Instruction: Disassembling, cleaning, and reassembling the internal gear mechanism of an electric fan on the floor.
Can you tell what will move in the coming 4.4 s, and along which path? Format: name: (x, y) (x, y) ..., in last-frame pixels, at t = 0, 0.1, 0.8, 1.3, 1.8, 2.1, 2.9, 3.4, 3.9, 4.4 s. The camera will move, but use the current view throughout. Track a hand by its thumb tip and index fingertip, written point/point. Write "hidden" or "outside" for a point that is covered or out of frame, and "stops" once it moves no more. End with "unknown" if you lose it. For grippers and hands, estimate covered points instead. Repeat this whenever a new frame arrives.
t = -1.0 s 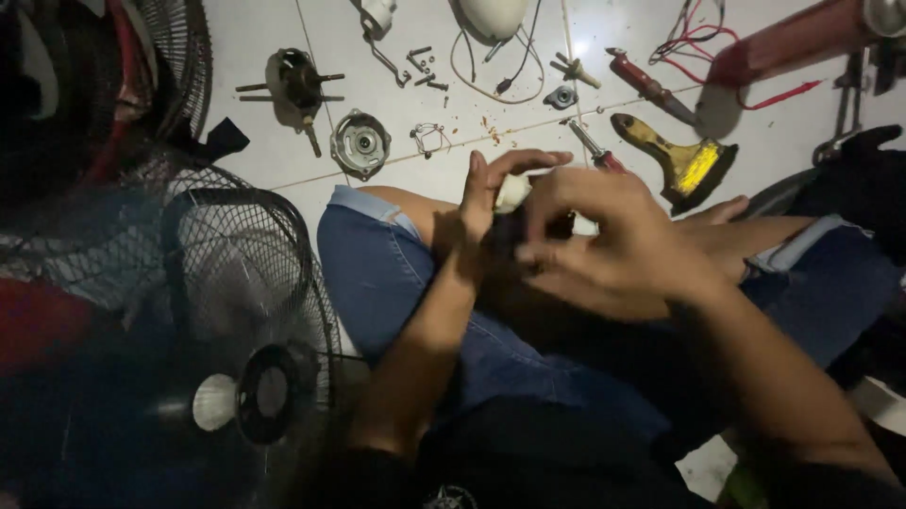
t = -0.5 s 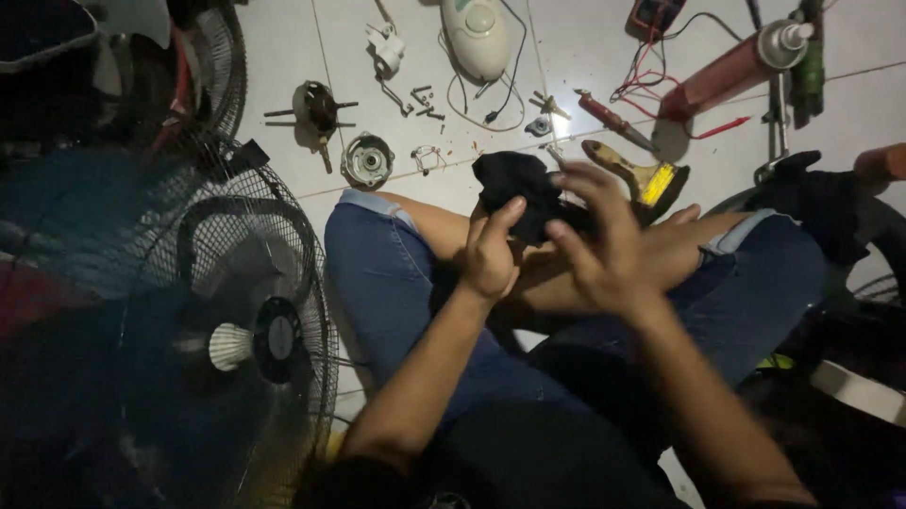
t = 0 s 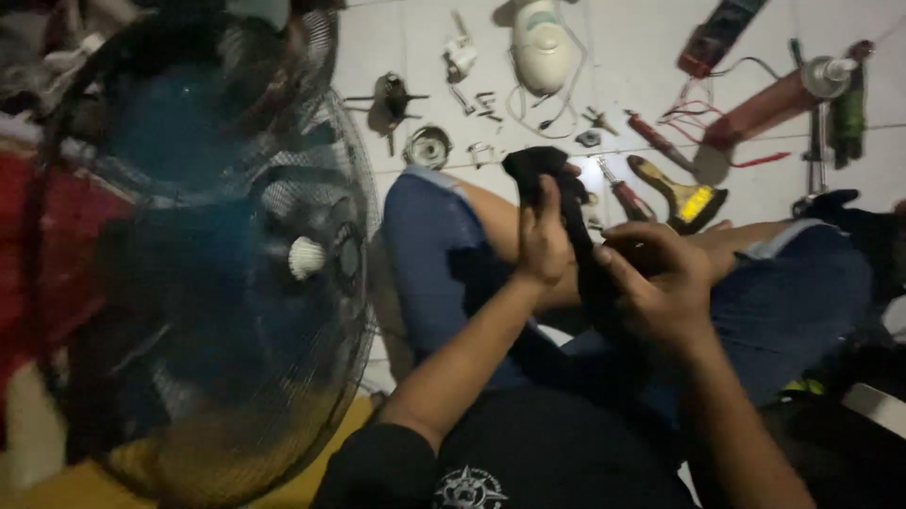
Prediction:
black cloth rag: (559, 198) (572, 202) (633, 208) (708, 221) (656, 160) (639, 175) (634, 206) (644, 195) (630, 163) (656, 196)
white plastic gearbox housing: (601, 223) (606, 233) (649, 240) (699, 247) (708, 168) (678, 185) (677, 200) (677, 196) (689, 200) (686, 220)
left hand: (552, 158)/(563, 157) (561, 174)/(579, 165) (656, 229)/(643, 186) (701, 224)/(709, 207) (633, 170)/(656, 129) (660, 201)/(658, 184) (676, 225)/(663, 196) (689, 204)/(662, 201) (644, 181)/(642, 160) (652, 212)/(680, 197)
right hand: (598, 250)/(609, 231) (615, 242)/(619, 228) (657, 246)/(663, 218) (677, 261)/(720, 213) (693, 205)/(729, 144) (669, 213)/(697, 157) (667, 231)/(691, 177) (675, 217)/(692, 170) (670, 220)/(701, 173) (696, 226)/(673, 196)

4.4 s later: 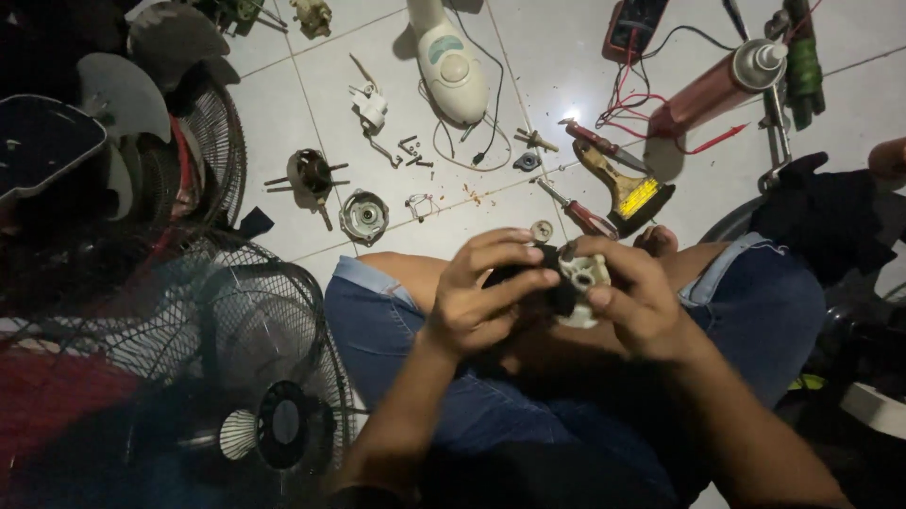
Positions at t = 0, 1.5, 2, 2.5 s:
black cloth rag: (535, 280) (564, 253) (546, 283) (496, 270)
white plastic gearbox housing: (580, 287) (601, 291) (591, 289) (580, 284)
left hand: (537, 296)/(558, 278) (555, 294)/(566, 278) (528, 275)/(564, 266) (468, 245)/(483, 224)
right hand: (589, 295)/(564, 260) (620, 286)/(585, 268) (581, 306)/(578, 256) (601, 298)/(572, 248)

